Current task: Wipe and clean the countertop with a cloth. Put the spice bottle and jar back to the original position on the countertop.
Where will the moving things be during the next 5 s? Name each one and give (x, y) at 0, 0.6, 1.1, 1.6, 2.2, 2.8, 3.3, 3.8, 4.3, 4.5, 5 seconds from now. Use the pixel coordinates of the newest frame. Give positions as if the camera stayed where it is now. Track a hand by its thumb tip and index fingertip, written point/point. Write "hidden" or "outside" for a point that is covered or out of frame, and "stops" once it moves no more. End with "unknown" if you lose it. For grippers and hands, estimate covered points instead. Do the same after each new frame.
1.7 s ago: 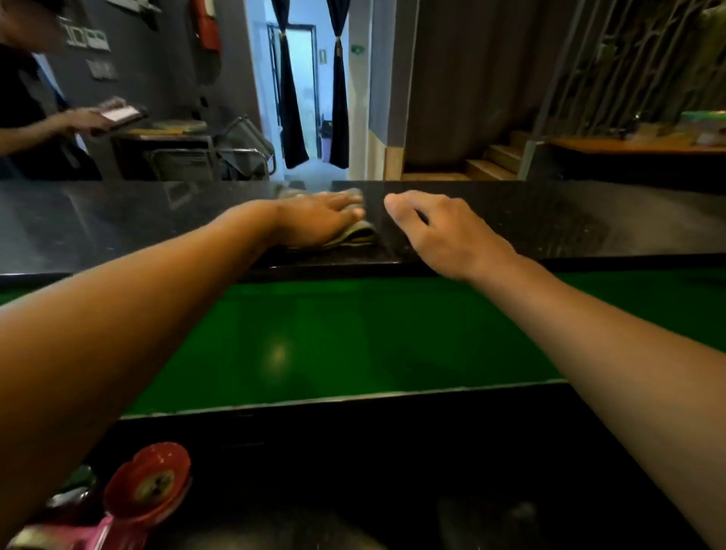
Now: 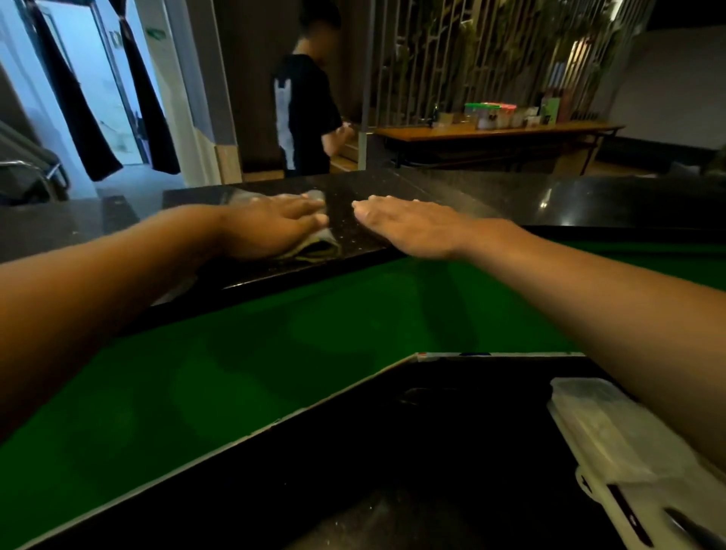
grey cloth: hidden (332, 211) (377, 238) (388, 230) (332, 525) outside outside (310, 547) outside stops
right hand: (357, 207)/(349, 201) (410, 146)/(392, 140) (404, 195)/(393, 214) (435, 206)/(394, 192) (309, 431)/(297, 421) outside outside/(303, 543) outside outside outside outside

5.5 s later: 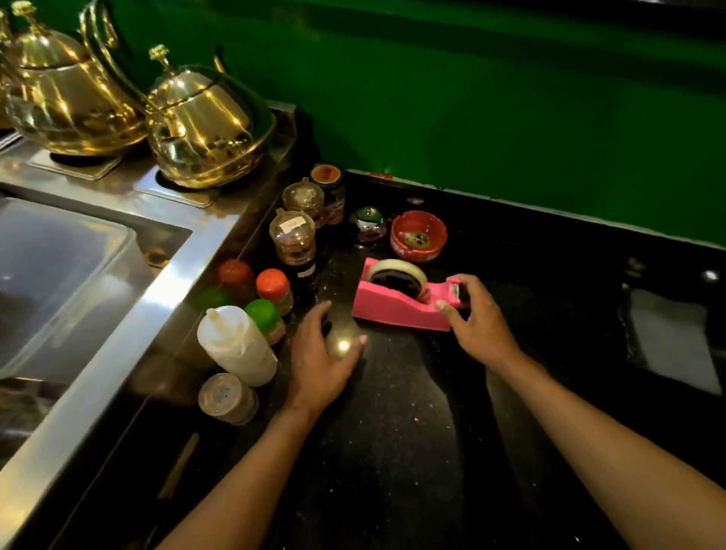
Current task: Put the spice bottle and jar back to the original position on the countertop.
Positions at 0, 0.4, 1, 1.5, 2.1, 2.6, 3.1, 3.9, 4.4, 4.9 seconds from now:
pink tape dispenser: (405, 299) (448, 349) outside outside outside outside outside outside outside outside
left hand: (364, 338)/(329, 300) (413, 355)/(416, 306) outside outside outside outside outside outside outside (408, 337)/(393, 306)
right hand: (437, 304)/(448, 280) (481, 368)/(490, 327) outside outside outside outside outside outside outside (511, 328)/(509, 281)

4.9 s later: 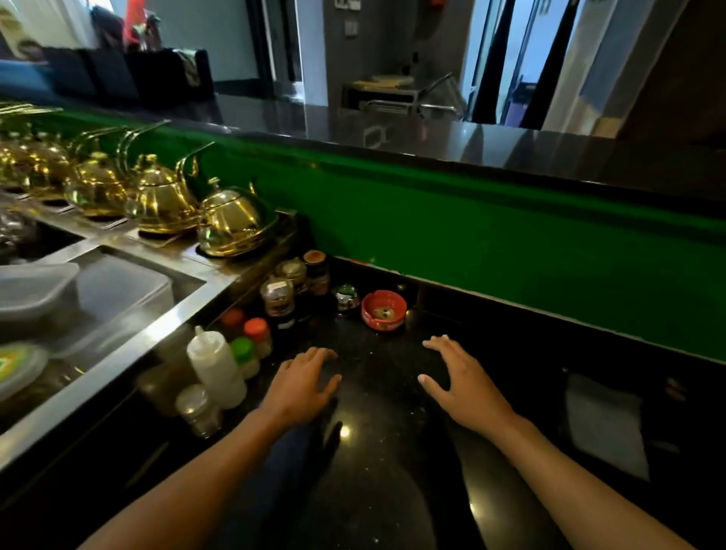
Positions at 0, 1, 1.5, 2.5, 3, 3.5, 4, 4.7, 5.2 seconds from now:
red ashtray: (383, 310) (379, 305) (392, 339) outside outside outside outside stops
left hand: (342, 375)/(337, 352) (322, 374)/(322, 354) (322, 377)/(322, 354) (675, 177)/(649, 164) (698, 170)/(659, 159) (701, 168)/(658, 163) (666, 229)/(666, 191) (323, 365)/(321, 342) (322, 361)/(319, 337)
right hand: (418, 374)/(423, 339) (354, 314)/(402, 293) (371, 354)/(416, 322) outside outside outside (695, 227)/(721, 188) (349, 348)/(370, 319) (326, 308)/(352, 289)

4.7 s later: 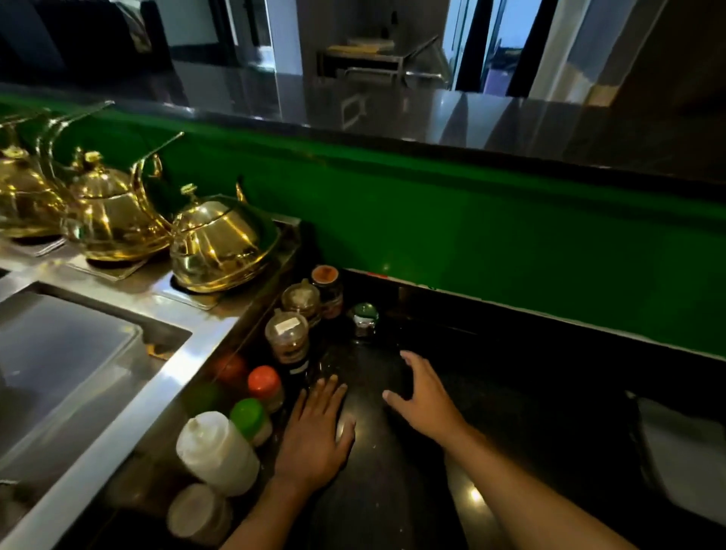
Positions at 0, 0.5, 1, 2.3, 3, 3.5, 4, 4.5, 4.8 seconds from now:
chrome service bell: (363, 319) (364, 320) (469, 409) outside outside stops
white squeeze bottle: (218, 454) (218, 454) (218, 454) (218, 454) (218, 454) (218, 454) (218, 454) (261, 468) (364, 475)
small clear spice shaker jar: (200, 514) (200, 514) (200, 514) (200, 514) (200, 514) (200, 514) (200, 514) (202, 522) (282, 512)
left hand: (353, 419)/(345, 384) (352, 413)/(342, 378) (368, 418)/(362, 390) outside outside outside outside (233, 532)/(180, 504) (303, 530)/(281, 486)
right hand: (383, 392)/(402, 351) (343, 336)/(371, 307) (447, 431)/(480, 384) outside outside (464, 508)/(457, 474) (206, 503)/(226, 413) (245, 490)/(248, 421) (355, 496)/(361, 423)

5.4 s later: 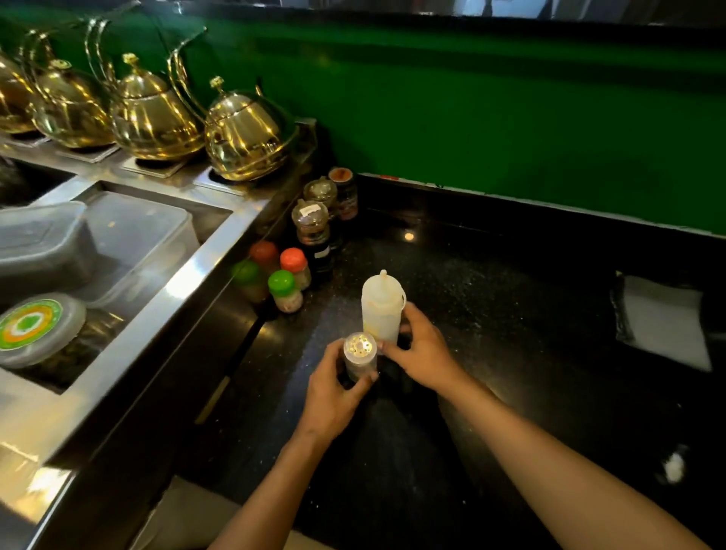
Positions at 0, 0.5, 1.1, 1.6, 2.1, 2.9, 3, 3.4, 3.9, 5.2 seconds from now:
white squeeze bottle: (382, 308) (382, 306) (383, 287) outside outside outside outside outside outside outside
small clear spice shaker jar: (361, 356) (361, 359) (430, 316) outside outside outside outside outside stops
left hand: (379, 374)/(359, 336) (397, 322)/(379, 270) (401, 297)/(377, 259) outside outside outside outside outside outside (308, 237)/(291, 212)
right hand: (374, 345)/(389, 298) (350, 374)/(378, 339) (418, 320)/(433, 296) outside outside outside outside outside outside (337, 207)/(312, 165)

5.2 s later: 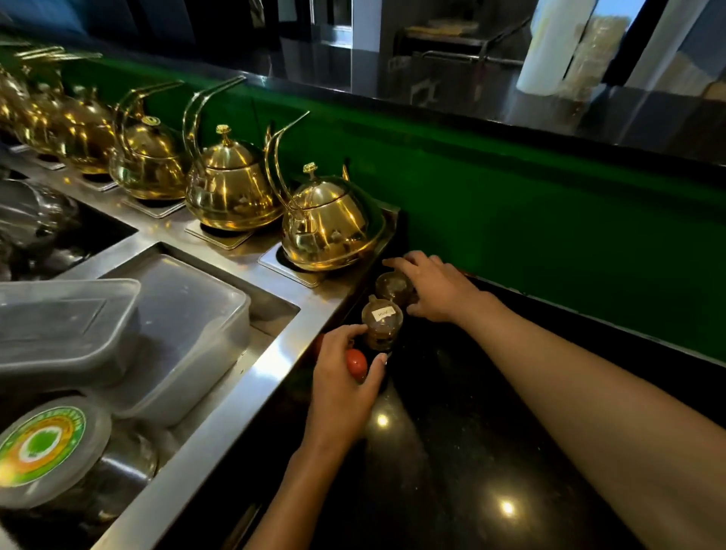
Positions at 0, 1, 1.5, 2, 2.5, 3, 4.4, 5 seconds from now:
dark sauce cruet with white label: (382, 325) (456, 373) (487, 416) (505, 398) (693, 188) (676, 64) (668, 41) outside
dark sauce cruet without label: (394, 290) (526, 399) (572, 447) (574, 418) outside outside outside outside
left hand: (384, 357)/(368, 324) (481, 392)/(470, 341) (506, 472)/(490, 411) (525, 449)/(508, 398) (721, 254)/(709, 189) (698, 101)/(668, 65) (659, 84)/(624, 48) (658, 177)/(642, 145)
right hand: (410, 308)/(389, 257) (531, 411)/(517, 355) (546, 487)/(585, 422) (540, 446)/(563, 409) outside outside (695, 69)/outside (713, 156)/outside

